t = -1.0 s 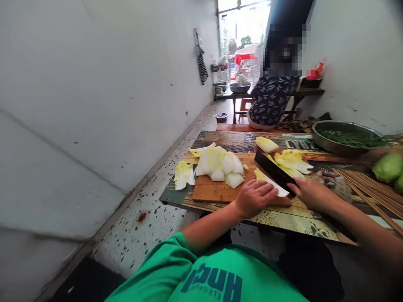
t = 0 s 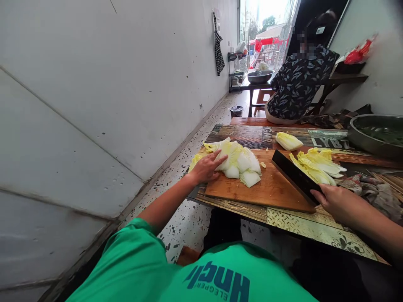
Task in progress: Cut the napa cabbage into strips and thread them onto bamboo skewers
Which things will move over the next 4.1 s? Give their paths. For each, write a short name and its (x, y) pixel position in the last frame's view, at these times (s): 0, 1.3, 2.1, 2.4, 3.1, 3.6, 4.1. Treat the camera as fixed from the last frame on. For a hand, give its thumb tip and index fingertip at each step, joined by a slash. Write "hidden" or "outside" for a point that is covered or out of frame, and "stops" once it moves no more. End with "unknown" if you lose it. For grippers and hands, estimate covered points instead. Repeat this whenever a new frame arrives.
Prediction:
black cleaver: (297, 177) (299, 176) (314, 182) (317, 181) (316, 181) (318, 170) (292, 170)
napa cabbage leaf: (224, 154) (239, 131) (281, 173) (273, 170) (273, 170) (284, 172) (278, 174)
napa cabbage leaf: hidden (255, 165) (255, 165) (263, 156) (239, 165) (246, 178) (246, 178)
left hand: (218, 172)/(226, 157) (225, 137)/(226, 124) (269, 177)/(276, 164) (248, 148)/(251, 140) (259, 186)/(272, 176) (292, 193)/(288, 193) (289, 194)/(287, 192)
right hand: (312, 190)/(318, 199) (314, 191)/(318, 200) (327, 197)/(325, 205) (327, 197)/(324, 206) (328, 197)/(325, 206) (333, 192)/(334, 199) (311, 185)/(314, 189)

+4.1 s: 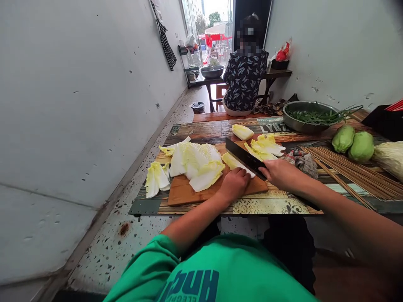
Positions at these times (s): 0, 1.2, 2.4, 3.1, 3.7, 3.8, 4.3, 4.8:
black cleaver: (246, 159) (247, 160) (274, 143) (258, 156) (260, 156) (263, 154) (251, 164) (248, 162)
napa cabbage leaf: (237, 164) (241, 169) (238, 163) (161, 171) stops
napa cabbage leaf: (207, 176) (207, 176) (207, 176) (207, 176) (218, 173) (227, 170) (237, 169) (240, 169)
left hand: (248, 180)/(247, 179) (251, 179)/(249, 180) (249, 169)/(249, 169) (157, 182)/(161, 180) (202, 184)/(207, 182) (218, 182)/(219, 181) (243, 185)/(244, 182) (245, 182)/(244, 181)
right hand: (261, 168)/(265, 171) (260, 166)/(267, 169) (283, 154)/(284, 162) (268, 167)/(272, 174) (271, 168)/(274, 177) (275, 167)/(278, 177) (268, 178)/(272, 186) (263, 173)/(266, 177)

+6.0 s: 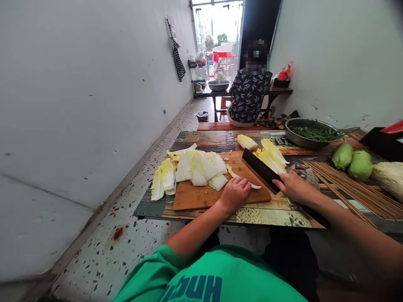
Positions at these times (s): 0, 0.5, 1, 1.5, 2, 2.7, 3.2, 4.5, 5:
black cleaver: (262, 171) (262, 171) (260, 173) (261, 172) (262, 171) (250, 175) (252, 176) (258, 167) (260, 171)
napa cabbage leaf: (243, 180) (171, 163) (169, 173) stops
napa cabbage leaf: (207, 165) (207, 165) (207, 165) (210, 163) (214, 163) (245, 182) (245, 181) (245, 183) (220, 176)
left hand: (251, 189)/(249, 189) (167, 164)/(170, 163) (163, 181)/(173, 177) (208, 180)/(217, 168) (218, 167)/(219, 167) (249, 193)/(245, 191) (250, 192)/(246, 193) (249, 191)/(246, 192) (216, 184)/(222, 180)
right hand: (275, 180)/(278, 183) (274, 180)/(279, 188) (273, 184)/(278, 188) (272, 182)/(277, 189) (274, 182)/(276, 189) (268, 187)/(270, 191) (266, 186)/(270, 192) (270, 175)/(274, 179) (272, 181)/(276, 189)

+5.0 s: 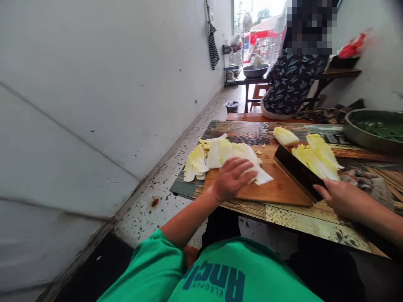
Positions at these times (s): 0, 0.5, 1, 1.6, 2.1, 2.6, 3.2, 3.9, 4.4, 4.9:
black cleaver: (299, 172) (296, 172) (297, 172) (303, 172) (307, 172) (311, 171) (306, 171) (299, 175) stops
napa cabbage leaf: (253, 170) (197, 160) stops
napa cabbage leaf: (229, 160) (229, 160) (230, 160) (241, 127) (243, 101) (286, 159) (280, 176) (290, 182) stops
left hand: (248, 178)/(254, 175) (197, 167)/(203, 168) (228, 171)/(238, 169) (261, 128)/(240, 118) (262, 91)/(246, 92) (303, 173)/(294, 155) (278, 193)/(276, 192) (293, 198)/(289, 196) stops
right hand: (314, 186)/(318, 195) (311, 188)/(320, 195) (313, 187)/(317, 197) (317, 189)/(319, 197) (320, 190)/(319, 196) (324, 187)/(321, 195) (326, 194)/(329, 202) (318, 190)/(322, 198) (320, 192)/(325, 200) unknown

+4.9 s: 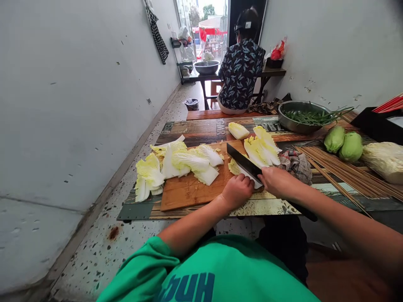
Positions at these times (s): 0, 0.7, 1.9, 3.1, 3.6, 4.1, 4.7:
black cleaver: (252, 166) (252, 165) (251, 165) (243, 168) (244, 169) (250, 169) (243, 168)
napa cabbage leaf: (244, 172) (232, 173) (150, 171) stops
napa cabbage leaf: (209, 154) (209, 154) (207, 151) (235, 172) stops
left hand: (251, 187)/(249, 186) (232, 188)/(236, 179) (224, 154)/(224, 156) (241, 186)/(239, 184) (242, 186)/(239, 187) stops

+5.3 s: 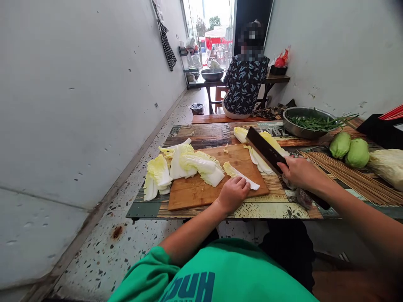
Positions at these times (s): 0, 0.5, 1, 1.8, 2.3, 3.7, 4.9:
black cleaver: (266, 150) (256, 167) (258, 167) (265, 167) (250, 166) (252, 168) (257, 165)
napa cabbage leaf: (241, 175) (163, 161) (157, 170) (157, 170) (157, 170) hidden hidden
napa cabbage leaf: (198, 164) (198, 164) (200, 164) (246, 168) (243, 172) (162, 167) (158, 169)
napa cabbage leaf: (212, 173) (212, 173) (212, 173) (212, 173) (212, 173) (212, 173) (237, 178)
left hand: (247, 189)/(246, 187) (166, 172)/(173, 167) (191, 173)/(199, 163) (243, 172)/(253, 169) (247, 184)/(245, 183) (169, 174)/(174, 170) (235, 166)/(245, 167)
right hand: (278, 164)/(282, 167) (270, 176)/(276, 182) (270, 178)/(275, 184) (277, 179)/(277, 185) (262, 177)/(267, 182) (265, 177)/(269, 185) (268, 178)/(268, 184)

